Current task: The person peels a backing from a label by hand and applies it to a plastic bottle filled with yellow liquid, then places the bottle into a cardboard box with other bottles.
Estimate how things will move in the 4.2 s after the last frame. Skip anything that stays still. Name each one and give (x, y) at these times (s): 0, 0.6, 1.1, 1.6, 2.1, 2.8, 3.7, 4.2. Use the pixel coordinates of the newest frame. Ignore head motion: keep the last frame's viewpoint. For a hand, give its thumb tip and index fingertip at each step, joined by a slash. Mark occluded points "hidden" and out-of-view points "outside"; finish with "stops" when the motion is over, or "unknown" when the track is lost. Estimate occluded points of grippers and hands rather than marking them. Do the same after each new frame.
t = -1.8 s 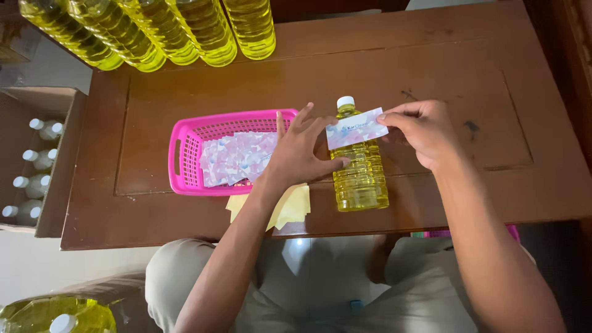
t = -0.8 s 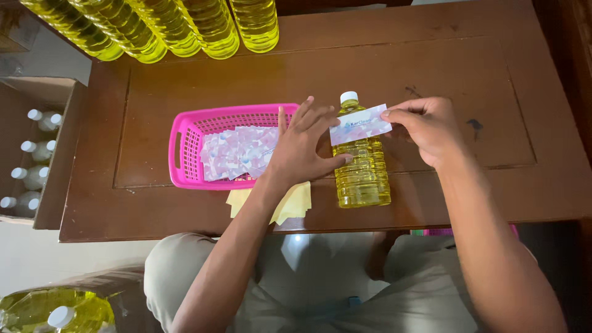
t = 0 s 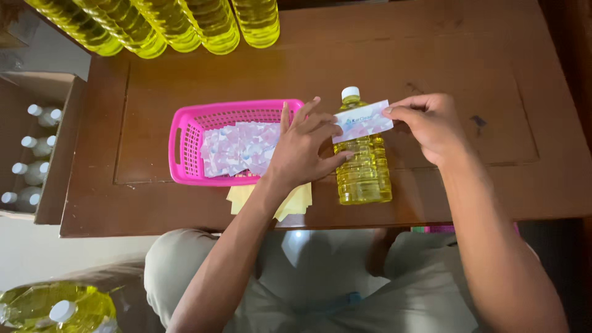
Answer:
left hand: (349, 155)/(339, 137) (349, 152)/(337, 144) (348, 152)/(336, 141) (349, 154)/(336, 139) (345, 155)/(339, 136) (343, 162)/(361, 126) (377, 169)/(362, 122) (377, 170)/(362, 122)
right hand: (389, 115)/(387, 107) (387, 114)/(385, 106) (387, 116)/(385, 107) (381, 116)/(382, 109) (380, 117)/(381, 109) (380, 119)/(380, 110) (374, 130)/(376, 114) (382, 134)/(376, 119)

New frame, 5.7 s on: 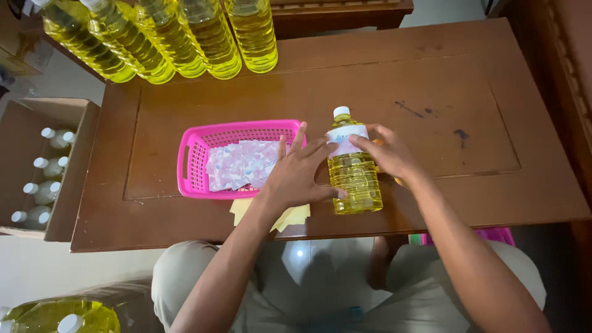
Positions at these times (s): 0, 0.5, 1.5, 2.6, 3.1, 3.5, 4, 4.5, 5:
plastic bottle of yellow liquid with white cap: (352, 165) (352, 165) (359, 161) (356, 193) (320, 206) (121, 297) outside outside outside
pale pink and blue printed label: (348, 140) (347, 141) (358, 141) (356, 197) (322, 207) (114, 300) outside outside outside
left hand: (346, 198)/(337, 146) (346, 197)/(329, 143) (350, 197)/(335, 137) (340, 212)/(333, 180) (292, 281)/(258, 224) outside outside outside outside
right hand: (353, 137)/(360, 132) (330, 132)/(351, 135) (332, 139)/(352, 111) (359, 153)/(380, 156) (342, 154)/(357, 156) (71, 255)/(95, 261) outside outside outside

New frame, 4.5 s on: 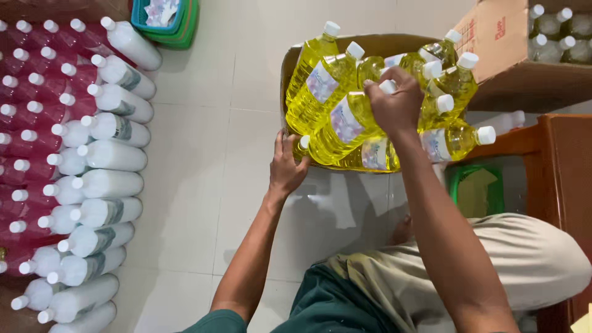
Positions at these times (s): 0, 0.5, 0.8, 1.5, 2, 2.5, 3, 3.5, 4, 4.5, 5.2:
plastic bottle of yellow liquid with white cap: (347, 125) (342, 117) (344, 125) (349, 130) (348, 129) (339, 113) (343, 115) (343, 115) (343, 115) hidden hidden
pale pink and blue printed label: (346, 121) (342, 110) (346, 121) (349, 128) (349, 125) (343, 103) (344, 108) (344, 108) (344, 108) hidden hidden
left hand: (308, 156)/(301, 139) (326, 163)/(301, 140) (329, 165)/(301, 138) (324, 169)/(306, 136) (327, 165)/(308, 135) (329, 165)/(305, 133) (334, 173)/(306, 134) (340, 166)/(300, 140) (522, 218)/(507, 215) outside outside
right hand: (370, 83)/(379, 86) (341, 98)/(373, 69) (350, 126)/(378, 81) (343, 141)/(361, 102) (337, 140)/(367, 98) (335, 104)/(359, 68) (354, 131)/(380, 89) (447, 163)/(432, 157) outside outside outside

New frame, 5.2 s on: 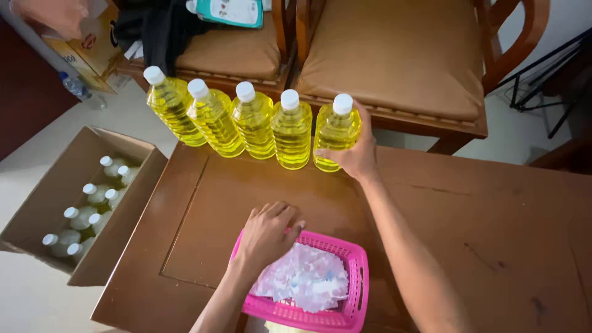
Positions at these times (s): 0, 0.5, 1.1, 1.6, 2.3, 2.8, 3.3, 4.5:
plastic bottle of yellow liquid with white cap: (336, 135) (353, 158) (440, 270) (418, 320) (411, 319) (411, 312) stops
left hand: (301, 227)/(296, 217) (307, 226)/(303, 215) (348, 266)/(348, 249) (356, 306)/(363, 287) (315, 320)/(321, 301) (281, 297)/(286, 288) (269, 291)/(280, 283) (315, 305)/(322, 289)
right hand: (317, 149)/(356, 98) (333, 174)/(372, 131) (415, 282)/(456, 232) (396, 327)/(432, 281) (391, 318)/(417, 289) (404, 292)/(411, 288) (317, 288)/(304, 270) (367, 311)/(358, 291)

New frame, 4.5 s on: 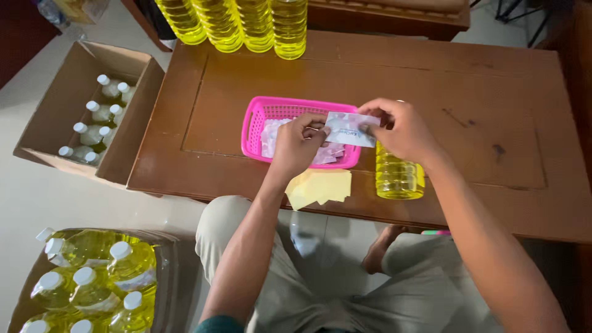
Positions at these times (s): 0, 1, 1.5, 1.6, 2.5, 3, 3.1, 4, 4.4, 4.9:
pale pink and blue label with yellow backing: (352, 130) (393, 119) (376, 133) (376, 135) (376, 150) stops
left hand: (324, 133)/(329, 120) (374, 129)/(368, 113) (371, 133)/(372, 129) (374, 137)/(373, 130) (377, 138)/(377, 134) stops
right hand: (366, 127)/(358, 112) (401, 126)/(435, 93) (382, 140)/(380, 131) (382, 141)/(380, 133) stops

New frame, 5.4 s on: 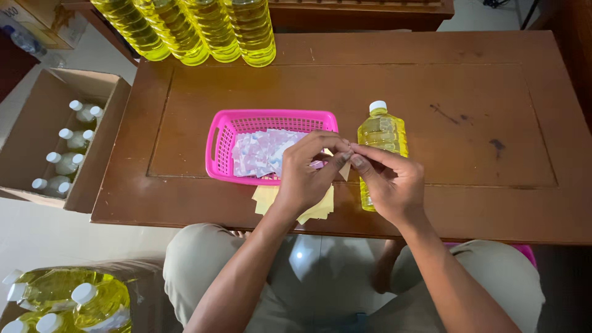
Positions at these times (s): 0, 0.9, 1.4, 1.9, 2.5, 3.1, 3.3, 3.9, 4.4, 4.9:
pale pink and blue label with yellow backing: (343, 164) (345, 159) (346, 166) (346, 168) (345, 169) (345, 169) (345, 166) (350, 148) (351, 154) (348, 167)
left hand: (348, 151)/(346, 150) (351, 155)/(354, 151) (350, 154)/(353, 152) (348, 155)/(351, 154) (347, 156)/(347, 156) (349, 156)/(348, 156) (350, 155)/(350, 152) (355, 160)/(358, 153) (352, 160)/(354, 151) (351, 162)/(353, 153)
right hand: (356, 157)/(355, 146) (356, 157)/(354, 148) (355, 154)/(354, 149) (356, 155)/(356, 150) (354, 155)/(352, 150) (356, 154)/(354, 148) (357, 155)/(356, 149) (364, 156)/(362, 149) (358, 158)/(361, 149) (357, 157)/(360, 157)

